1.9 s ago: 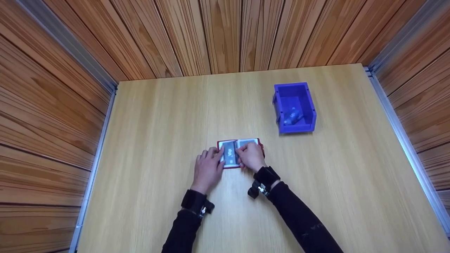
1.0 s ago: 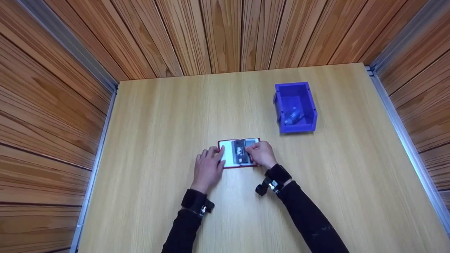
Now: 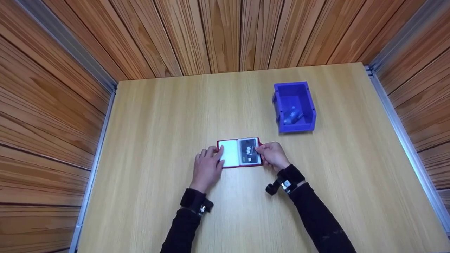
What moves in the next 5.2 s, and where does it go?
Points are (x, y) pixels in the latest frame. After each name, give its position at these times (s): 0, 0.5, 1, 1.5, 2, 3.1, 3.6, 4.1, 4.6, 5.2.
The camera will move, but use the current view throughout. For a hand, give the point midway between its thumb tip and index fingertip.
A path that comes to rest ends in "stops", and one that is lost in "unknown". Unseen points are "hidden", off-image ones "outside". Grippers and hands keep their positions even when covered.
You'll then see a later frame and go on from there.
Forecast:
black VIP card: (249, 151) (252, 142) (265, 121) (285, 104) (300, 98) (293, 109) (292, 113) stops
right hand: (259, 151) (264, 142) (277, 122) (295, 106) (310, 100) (300, 111) (301, 115) (299, 118) (297, 118) (297, 114)

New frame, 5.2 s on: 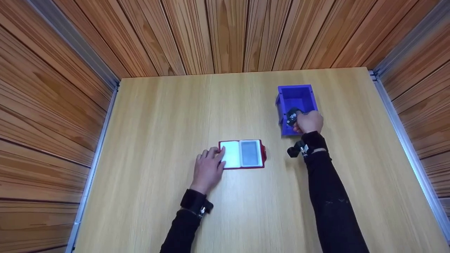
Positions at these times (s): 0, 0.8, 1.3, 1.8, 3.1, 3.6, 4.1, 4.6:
right hand: (300, 117) (265, 126) (251, 149) (251, 152) (249, 153) (251, 144) (256, 142) (256, 142)

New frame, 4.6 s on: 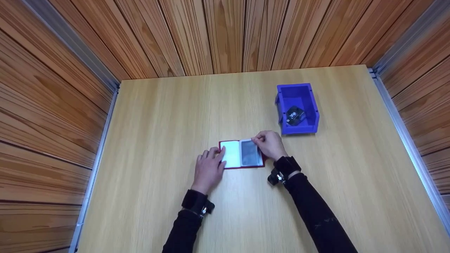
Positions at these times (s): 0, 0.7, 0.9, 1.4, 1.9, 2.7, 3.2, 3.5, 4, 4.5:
black VIP card: hidden (247, 152) (245, 152) (237, 152) (232, 154) stops
right hand: (256, 141) (253, 139) (250, 139) (242, 145) (239, 150) (242, 148) (247, 142) (248, 145) (242, 153) (241, 154)

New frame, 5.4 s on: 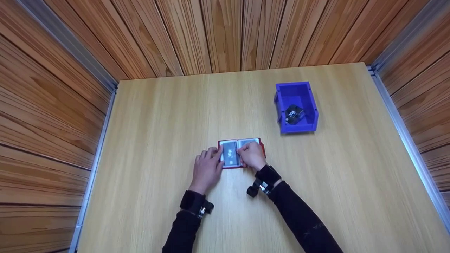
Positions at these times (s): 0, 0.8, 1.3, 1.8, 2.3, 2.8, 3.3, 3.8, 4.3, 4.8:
black VIP card: (231, 154) (236, 153) (244, 151) (248, 144) (257, 132) (285, 110) (303, 107) (302, 110) (296, 113) (293, 115)
right hand: (240, 154) (246, 152) (254, 150) (259, 143) (269, 132) (296, 112) (315, 109) (312, 112) (307, 114) (306, 118)

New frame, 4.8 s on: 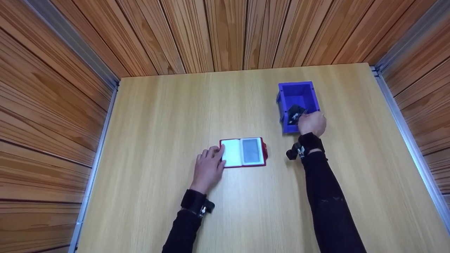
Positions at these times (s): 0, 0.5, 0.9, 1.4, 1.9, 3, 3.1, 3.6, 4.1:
right hand: (309, 118) (308, 121) (308, 121) (305, 121) (295, 110) (252, 151) stops

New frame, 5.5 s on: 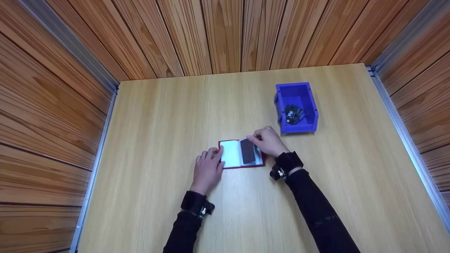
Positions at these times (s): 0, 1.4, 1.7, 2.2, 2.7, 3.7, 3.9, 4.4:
dark card with chip: (247, 152) (232, 153) (232, 153) (232, 153) (232, 153) (232, 154) (233, 153) (240, 152)
right hand: (254, 141) (236, 150) (241, 144) (246, 144) (249, 150) (241, 153) (241, 153) (248, 152)

